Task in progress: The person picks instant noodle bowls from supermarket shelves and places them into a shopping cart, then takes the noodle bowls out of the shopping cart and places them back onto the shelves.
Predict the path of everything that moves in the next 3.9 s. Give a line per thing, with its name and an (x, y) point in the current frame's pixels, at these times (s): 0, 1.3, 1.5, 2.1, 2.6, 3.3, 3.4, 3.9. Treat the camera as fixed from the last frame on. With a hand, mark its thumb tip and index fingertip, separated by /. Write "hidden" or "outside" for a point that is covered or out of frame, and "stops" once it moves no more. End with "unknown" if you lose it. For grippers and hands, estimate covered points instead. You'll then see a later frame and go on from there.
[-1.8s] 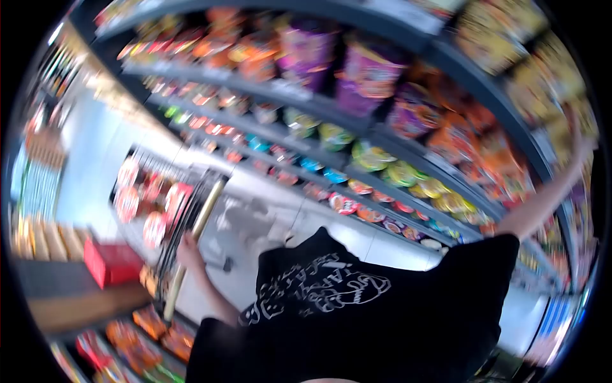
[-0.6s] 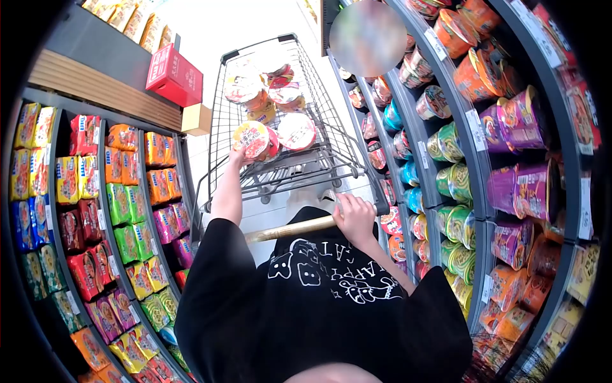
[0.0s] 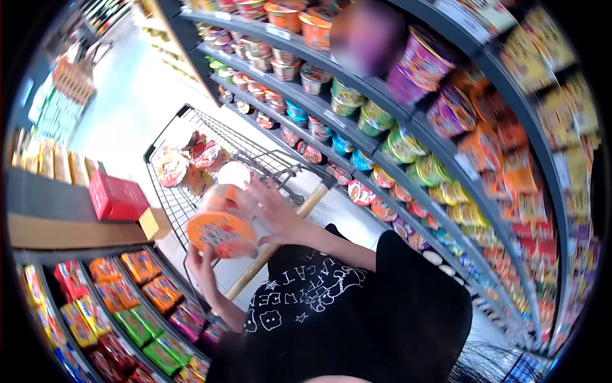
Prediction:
wire shopping cart: (222, 190) (213, 225) (204, 224) (194, 199) (190, 154) (183, 135) stops
orange noodle cup with orange lid: (222, 228) (493, 144) (497, 137) (499, 141) stops
orange noodle bowl with black label: (172, 170) (172, 170) (172, 170) (172, 170) (172, 170) (163, 162) (164, 163) (192, 157)
left hand: (207, 244)/(203, 235) (264, 264)/(259, 254) (263, 265)/(258, 255) (229, 247)/(229, 239) (171, 184)/(166, 191) (164, 167)/(167, 170) (164, 168)/(166, 171) (176, 175)/(180, 175)
right hand: (259, 236)/(245, 193) (495, 137)/(511, 147) (496, 134)/(516, 147) (278, 209)/(275, 203) (268, 201)/(278, 202) (251, 181)/(258, 181) (251, 181)/(258, 181) (223, 164)/(216, 114)

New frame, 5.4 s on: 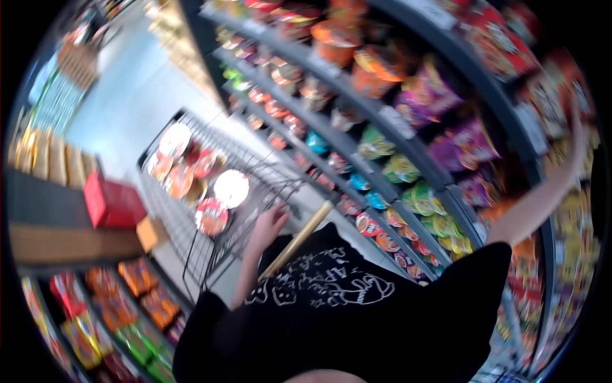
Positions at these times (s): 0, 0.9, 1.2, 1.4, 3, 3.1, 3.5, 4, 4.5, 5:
wire shopping cart: (215, 201) (203, 194) (203, 186) (206, 188) (203, 195) (203, 195) (203, 195) (191, 182) (175, 180) (175, 180)
red noodle bowl with black label: (211, 216) (212, 216) (211, 214) (200, 216) (534, 22) (533, 23) (532, 25) stops
red noodle bowl with black label: (231, 189) (231, 189) (231, 189) (231, 189) (231, 189) (231, 189) (231, 189) (221, 184) (208, 163) (242, 169)
left hand: (287, 216)/(285, 204) (218, 226)/(220, 227) (211, 221)/(210, 221) (195, 220)/(196, 228) (215, 220)/(220, 220) (211, 215)/(213, 216) (218, 202)/(217, 206) (226, 196)/(228, 199) (201, 184)/(203, 183) (209, 202)/(222, 199)
right hand: (570, 99)/(576, 94) (294, 194)/(292, 181) stops

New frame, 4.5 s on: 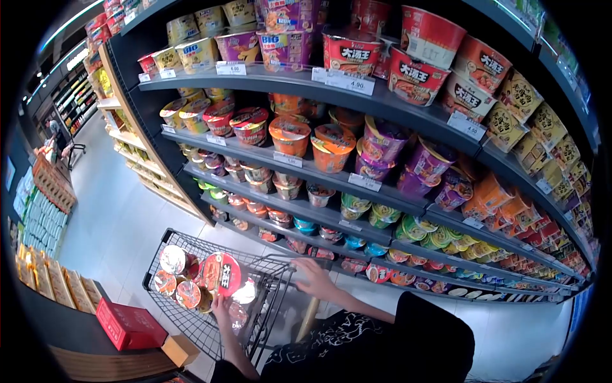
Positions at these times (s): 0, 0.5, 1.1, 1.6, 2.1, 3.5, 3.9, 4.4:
wire shopping cart: (220, 295) (220, 295) (224, 302) (218, 306) (211, 292) (197, 269) stops
red noodle bowl with black label: (220, 275) (261, 272) (361, 15) (357, 15) (351, 21) hidden hidden hidden
pale orange and white noodle bowl: (173, 259) (173, 259) (173, 259) (173, 259) (173, 259) (159, 235) (193, 241) (278, 206)
left hand: (221, 295)/(222, 293) (243, 306)/(252, 300) (304, 300)/(305, 304) (303, 300)/(305, 304) (297, 303)/(296, 303) (157, 244)/(160, 248) (183, 259)/(187, 258) (227, 245)/(229, 237)
right hand: (295, 285)/(292, 262) (282, 299)/(280, 238) (352, 8)/(381, 2) outside (274, 284)/(264, 268) (243, 274)/(239, 262) (225, 270)/(212, 229) (277, 231)/(293, 211)

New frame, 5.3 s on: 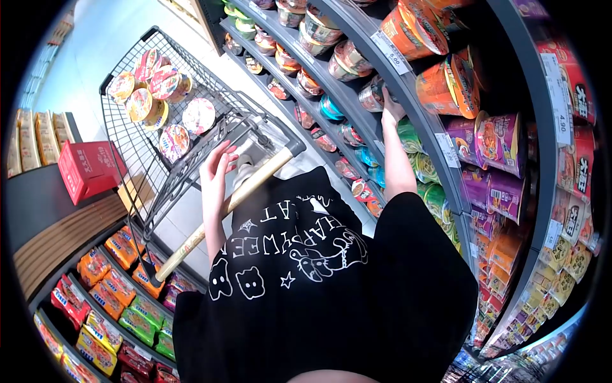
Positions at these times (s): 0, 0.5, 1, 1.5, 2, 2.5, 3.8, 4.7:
wire shopping cart: (186, 124) (186, 124) (186, 124) (186, 124) (163, 110) (166, 114) stops
bright orange noodle bowl: (140, 104) (140, 104) (140, 104) (140, 104) (140, 104) (142, 104) (278, 148) (479, 87)
left hand: (226, 153)/(228, 141) (229, 154)/(228, 143) (231, 155)/(231, 145) (166, 144)/(170, 137) (137, 125)/(143, 125) (142, 120)/(146, 121) (199, 157)/(213, 158) (173, 138)/(177, 132)
right hand: (383, 86)/(400, 90) (381, 95)/(401, 115) (374, 98)/(368, 99) (321, 107)/(324, 99) (276, 127)/(281, 116) (274, 127)/(280, 117) (259, 192)/(317, 127) (442, 88)/(478, 110)

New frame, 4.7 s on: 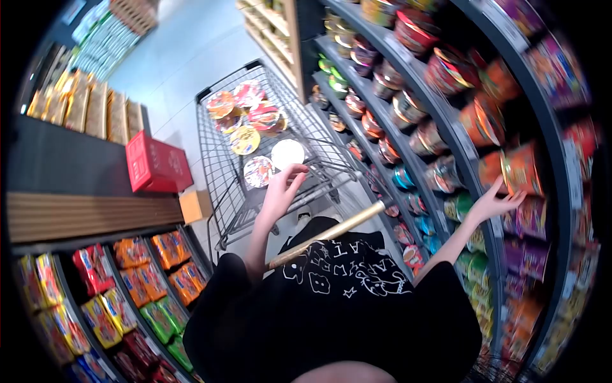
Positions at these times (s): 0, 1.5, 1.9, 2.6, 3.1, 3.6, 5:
wire shopping cart: (268, 158) (268, 158) (268, 158) (268, 158) (268, 158) (270, 150) (269, 138)
bright orange noodle bowl: (222, 104) (222, 122) (279, 162) (507, 118) stops
left hand: (301, 175)/(303, 171) (215, 130)/(216, 131) (247, 175)/(249, 180) (361, 198)/(361, 192) (357, 202)/(357, 196) (275, 142)/(277, 135) (265, 122)/(265, 126)
right hand: (498, 174)/(519, 189) (355, 193)/(356, 185) (321, 207)/(344, 160) (487, 125)/(526, 142) (491, 111)/(525, 134) (336, 194)/(341, 172) (333, 184)/(337, 164)

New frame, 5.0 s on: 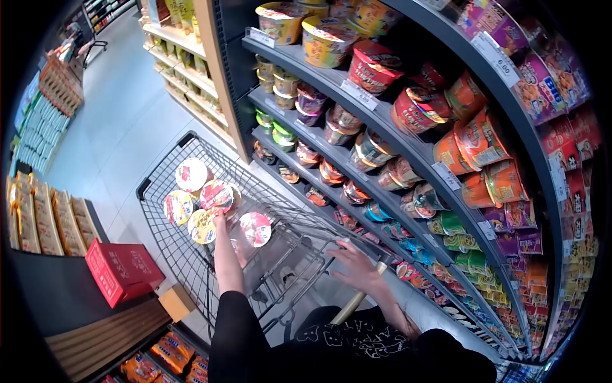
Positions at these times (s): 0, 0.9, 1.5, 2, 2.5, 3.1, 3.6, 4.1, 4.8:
wire shopping cart: (244, 235) (244, 235) (256, 249) (246, 250) (228, 235) (226, 221) (208, 227) stops
dark red noodle bowl: (216, 196) (361, 270) (448, 86) (442, 87) stops
dark red noodle bowl: (191, 174) (191, 174) (191, 174) (191, 174) (191, 174) (186, 172) (209, 217) (248, 202) (391, 43)
left hand: (221, 206)/(222, 209) (332, 308)/(331, 295) (366, 285)/(362, 286) (363, 291)/(360, 289) (188, 206)/(191, 207) (190, 180)/(193, 181) (198, 246)/(204, 238) (215, 272)/(232, 273) (225, 272)/(235, 271)
right hand: (334, 273)/(330, 252) (353, 289)/(395, 239) (437, 100)/(470, 102) (367, 222)/(385, 185) (331, 277)/(315, 251) (318, 275)/(299, 246) (282, 258)/(277, 215) (256, 230)/(288, 169) (382, 45)/(415, 52)

